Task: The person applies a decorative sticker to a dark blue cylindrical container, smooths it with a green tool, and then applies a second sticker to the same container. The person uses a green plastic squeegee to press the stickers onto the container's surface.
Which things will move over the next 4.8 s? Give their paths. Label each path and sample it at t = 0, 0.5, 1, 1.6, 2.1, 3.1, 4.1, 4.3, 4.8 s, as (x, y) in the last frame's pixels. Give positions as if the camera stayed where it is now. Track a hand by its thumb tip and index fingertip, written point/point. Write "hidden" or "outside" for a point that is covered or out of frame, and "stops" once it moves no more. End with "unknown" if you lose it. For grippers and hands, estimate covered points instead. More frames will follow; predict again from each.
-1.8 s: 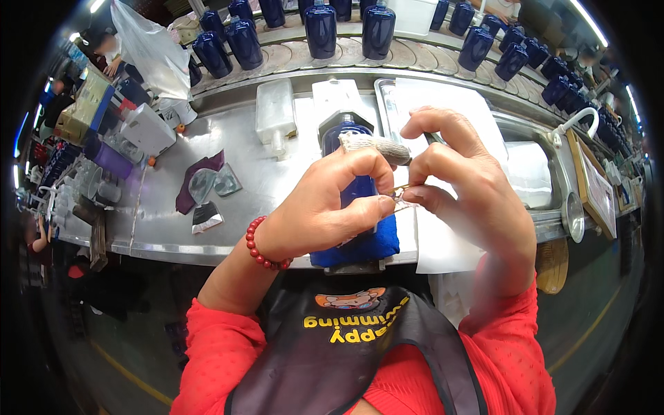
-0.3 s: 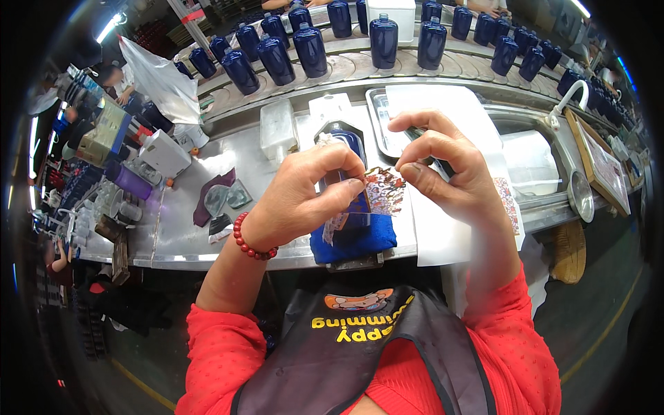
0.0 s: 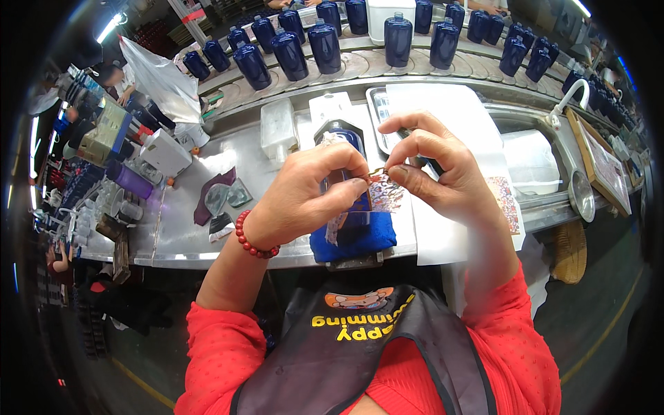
ornate floral sticker with gold characters: (383, 191) (384, 185) (387, 190) (392, 197) (371, 224) (345, 190) (345, 183) stops
green plastic squeegee: (426, 161) (432, 156) (421, 166) (429, 174) (446, 180) (386, 136) (383, 138) (380, 139) (376, 154)
left hand: (356, 186)/(361, 178) (355, 183)/(359, 176) (358, 189)/(364, 180) (363, 195)/(369, 184) (335, 229)/(326, 217) (339, 160)/(336, 155) (321, 147)/(318, 153) (320, 147)/(316, 153) (340, 188)/(323, 151)
right hand: (388, 177)/(395, 167) (401, 170)/(405, 162) (385, 200)/(389, 172) (393, 208)/(401, 174) (409, 208)/(422, 201) (367, 151)/(369, 147) (364, 143)/(370, 146) (366, 139)/(367, 134) (354, 182)/(356, 144)

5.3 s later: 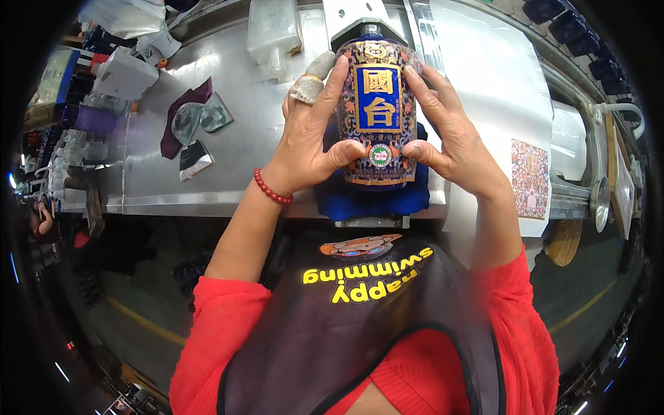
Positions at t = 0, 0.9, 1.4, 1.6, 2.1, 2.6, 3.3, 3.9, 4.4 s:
green plastic squeegee: hidden hidden (425, 101) (425, 105) (425, 115) hidden hidden (428, 198) (443, 174)
right hand: (399, 158)/(406, 75) (397, 149)/(407, 69) (392, 154)/(409, 59) (392, 153)/(404, 58) (396, 160)/(403, 64) (399, 177)/(405, 65) (402, 183)/(406, 65) (431, 181)/(424, 167) (439, 186)/(434, 154)

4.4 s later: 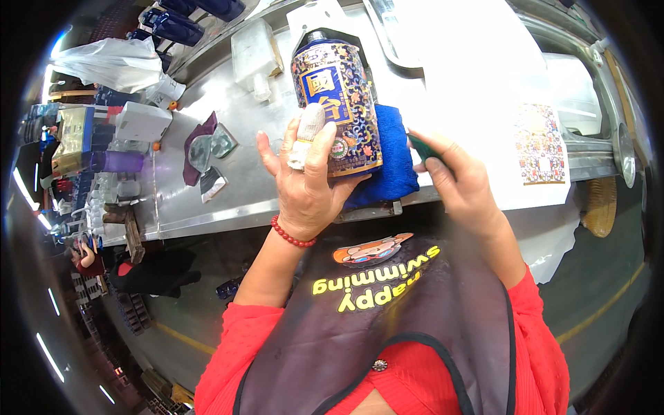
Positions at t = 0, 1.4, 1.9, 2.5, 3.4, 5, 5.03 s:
green plastic squeegee: (426, 153) hidden hidden hidden hidden (383, 97) (384, 96)
left hand: (364, 173)/(335, 125) (363, 176)/(327, 135) (357, 184)/(324, 131) (330, 133)/(304, 84) (317, 110)/(294, 69) (313, 114)/(298, 75) (311, 113)/(298, 75)
right hand: (427, 166)/(411, 135) (383, 179)/(383, 123) (372, 161)/(378, 99) (364, 161)/(372, 93) (354, 122)/(363, 60) (360, 106)/(371, 56) (361, 106)/(371, 57)

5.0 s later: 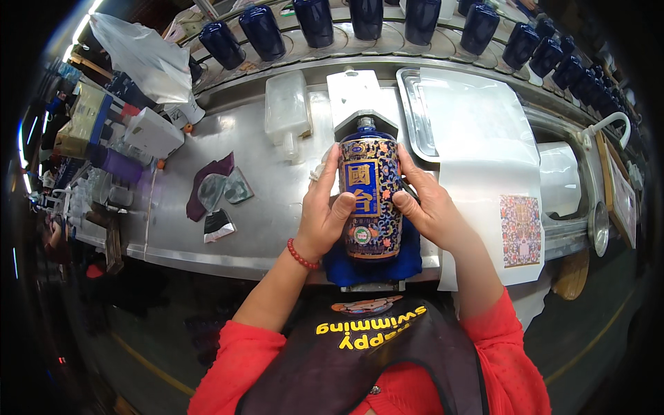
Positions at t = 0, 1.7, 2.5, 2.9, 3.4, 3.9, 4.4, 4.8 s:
green plastic squeegee: (409, 189) hidden hidden hidden hidden hidden hidden (419, 171)
left hand: (350, 196)/(334, 149) (363, 252)/(365, 228) (370, 264)/(351, 220) (375, 274)/(352, 231) (366, 270)/(338, 226) (364, 233)/(341, 177) (362, 198)/(340, 150) (353, 187)/(344, 149)
right hand: (391, 196)/(403, 149) (401, 268)/(394, 240) (403, 249)/(388, 229) (406, 247)/(388, 230) (406, 251)/(398, 217) (396, 266)/(407, 190) (401, 267)/(409, 194) (401, 265)/(405, 196)

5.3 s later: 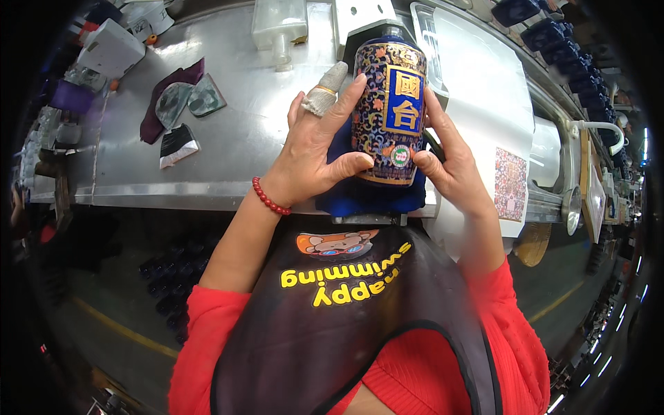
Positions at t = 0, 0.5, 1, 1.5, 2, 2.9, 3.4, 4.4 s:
ornate floral sticker with gold characters: (391, 113) (390, 113) (387, 112) (383, 133) (382, 111) stops
green plastic squeegee: (434, 145) (431, 143) (432, 138) (385, 96) (455, 130) (423, 183) stops
left hand: (375, 168)/(362, 80) (375, 178)/(356, 77) (370, 177)/(348, 80) (387, 190)/(362, 103) (379, 195)/(347, 108) (361, 182)/(390, 141) stops
right hand: (408, 159)/(424, 92) (400, 191)/(421, 85) (407, 173)/(431, 88) (396, 69)/(402, 56) (457, 112)/(455, 103) (418, 195)/(406, 165) (412, 200)/(396, 174) (399, 198)/(400, 165)

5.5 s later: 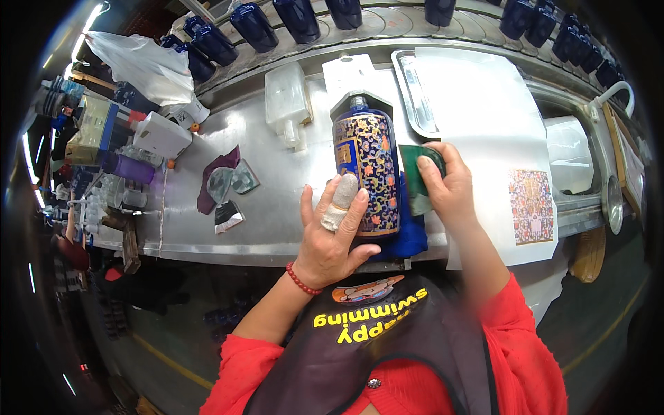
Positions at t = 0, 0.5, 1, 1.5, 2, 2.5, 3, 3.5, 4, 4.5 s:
green plastic squeegee: (420, 176) (432, 173) (399, 155) (411, 188) (410, 188) (397, 240) (378, 141) (379, 170) (369, 218) (376, 103)
left hand: (379, 247)/(366, 191) (382, 170)/(380, 121) (344, 158)/(345, 113) (357, 166)/(344, 117) (356, 221)/(322, 145) (373, 230)/(334, 179) (378, 234)/(334, 177) (383, 234)/(337, 173) (384, 235)/(334, 171) unknown
right hand: (417, 156)/(418, 151) (436, 154)/(434, 149) (396, 140)/(395, 132) (408, 177)/(408, 170) (417, 204)/(416, 193) (401, 232)/(391, 219) (402, 149)/(398, 146) (387, 176)/(384, 163) (381, 194)/(378, 180) (369, 145)/(367, 134)

